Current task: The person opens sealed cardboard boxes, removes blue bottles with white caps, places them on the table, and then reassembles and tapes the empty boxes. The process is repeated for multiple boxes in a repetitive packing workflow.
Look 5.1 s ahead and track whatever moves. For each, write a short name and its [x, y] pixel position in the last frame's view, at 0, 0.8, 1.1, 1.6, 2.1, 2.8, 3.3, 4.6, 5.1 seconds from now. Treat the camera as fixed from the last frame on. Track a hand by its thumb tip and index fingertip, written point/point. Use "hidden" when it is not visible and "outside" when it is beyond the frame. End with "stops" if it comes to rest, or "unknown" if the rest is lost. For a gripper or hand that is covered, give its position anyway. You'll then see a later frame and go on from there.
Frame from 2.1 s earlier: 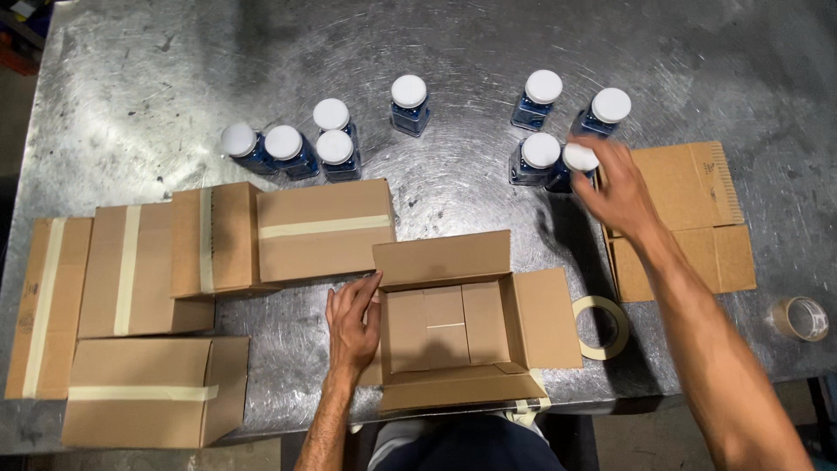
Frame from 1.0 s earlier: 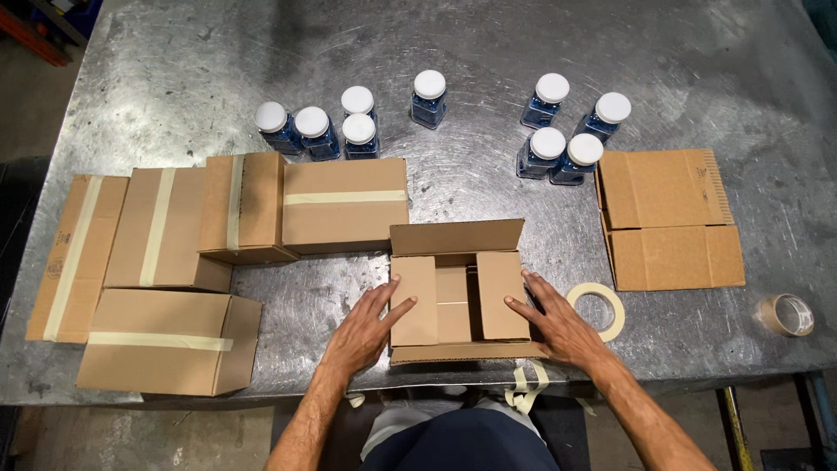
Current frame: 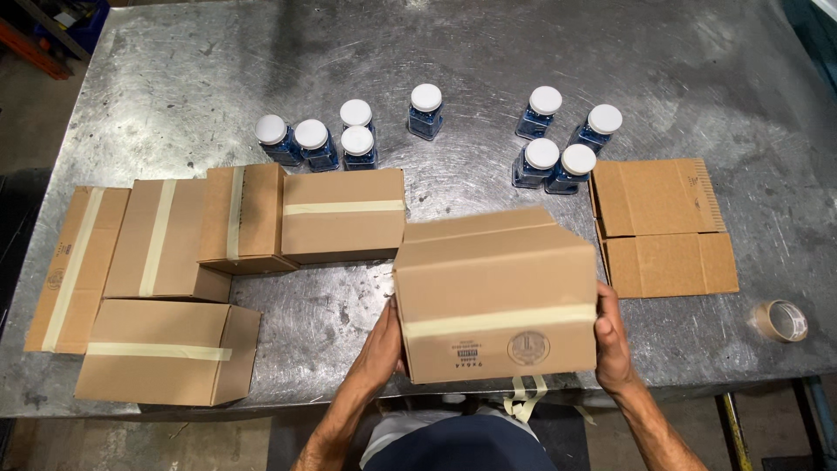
brown cardboard box with printed stamp: [497, 301] [481, 298] [484, 297] [490, 294] [503, 281] [475, 289] [475, 298] [485, 295] [449, 288]
strip of masking tape: [500, 321] [480, 291] [483, 291] [489, 289] [474, 287] [473, 287] [474, 293] [509, 299] [592, 320]
left hand: [396, 298]/[407, 287] [440, 317]/[403, 293] [436, 320]/[405, 286] [407, 300]/[411, 287] [416, 290]/[420, 280] [407, 283]/[415, 287] [407, 295]/[408, 293] [470, 302]/[465, 295] [597, 314]/[586, 309]
right hand: [602, 325]/[582, 284] [541, 306]/[543, 275] [546, 306]/[545, 279] [553, 304]/[545, 283] [576, 297]/[567, 288] [455, 351]/[446, 324] [415, 345]/[403, 324] [426, 341]/[419, 331] [413, 347]/[412, 346]

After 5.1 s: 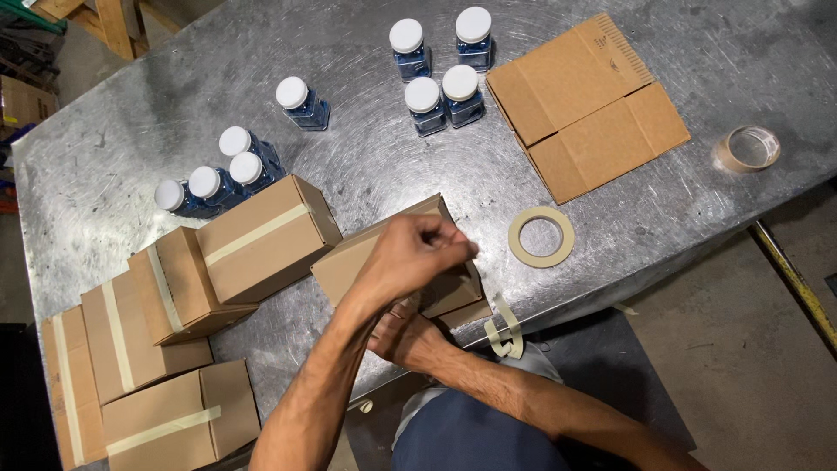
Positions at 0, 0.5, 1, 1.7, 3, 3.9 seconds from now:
brown cardboard box with printed stamp: [392, 268] [395, 265] [395, 263] [418, 268] [397, 267] [397, 267]
strip of masking tape: [473, 264] [536, 227] [605, 226] [392, 282] [468, 335] [552, 335]
left hand: [472, 258]/[469, 254] [589, 205]/[579, 201] [619, 213]/[613, 207] [380, 289]/[370, 283] [424, 315]/[416, 309] [531, 289]/[530, 291]
right hand: [374, 339]/[372, 338] [383, 334]/[382, 340] [381, 336]/[376, 339] [382, 337]/[394, 335] [505, 362]/[501, 352] [578, 380]/[580, 375]

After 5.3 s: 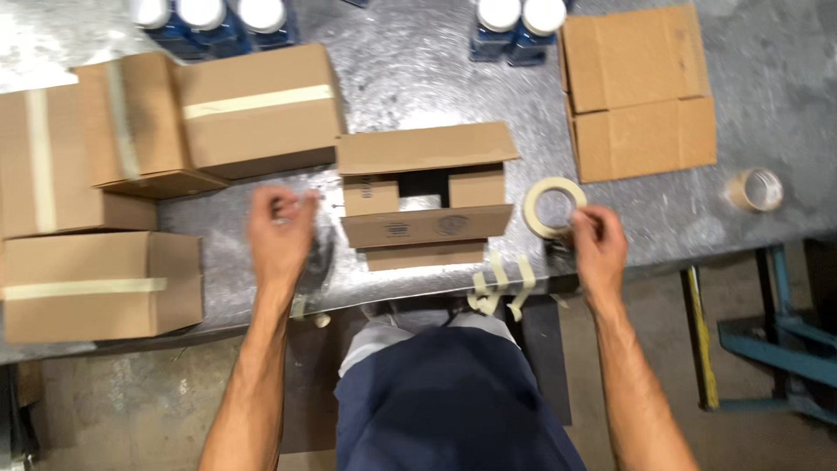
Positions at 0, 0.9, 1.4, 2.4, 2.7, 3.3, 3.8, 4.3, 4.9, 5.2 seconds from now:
brown cardboard box with printed stamp: [425, 194] [424, 186] [430, 193] [462, 153] [453, 177] [464, 189] [469, 183] [466, 191] [475, 185] [560, 137]
left hand: [313, 196]/[293, 198] [383, 204]/[353, 155] [323, 228]/[323, 171] [343, 198]/[339, 135] [364, 186]/[362, 143] [431, 225]/[407, 172] [436, 209]/[423, 173] [439, 219]/[424, 181] [400, 201]/[378, 178] [450, 185]/[451, 159]
right hand: [576, 216]/[581, 210] [455, 199]/[492, 139] [567, 147]/[534, 164] [547, 160]/[523, 145] [547, 162]/[521, 142] [545, 171]/[542, 141] [560, 143]/[559, 135] [528, 182]/[552, 155] [558, 183]/[576, 165] [638, 189]/[656, 180]

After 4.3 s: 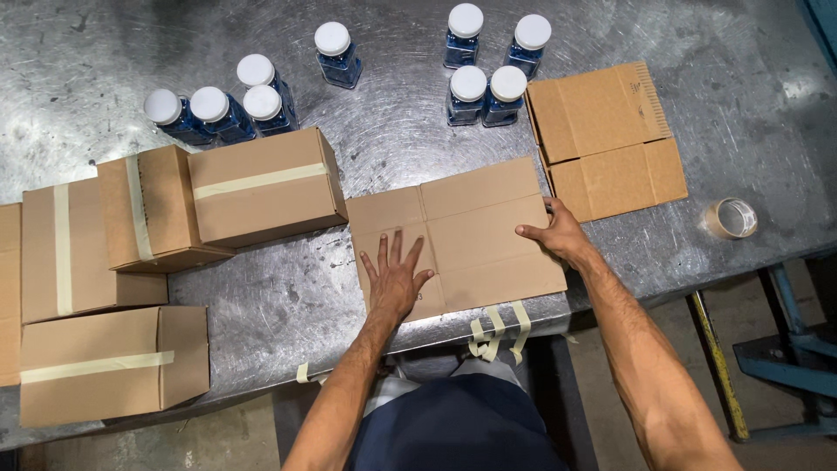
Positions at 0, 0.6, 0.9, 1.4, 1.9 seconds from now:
brown cardboard box with printed stamp: [458, 239] [466, 234] [538, 186] [654, 130] [614, 149]
left hand: [434, 268]/[417, 234] [396, 255]/[374, 235] [440, 238]/[439, 213] [595, 138]/[572, 115] [562, 149]/[539, 139]
right hand: [515, 227]/[535, 199] [544, 226]/[558, 207] [618, 226]/[634, 216] [667, 218]/[685, 222] [632, 216]/[647, 230]

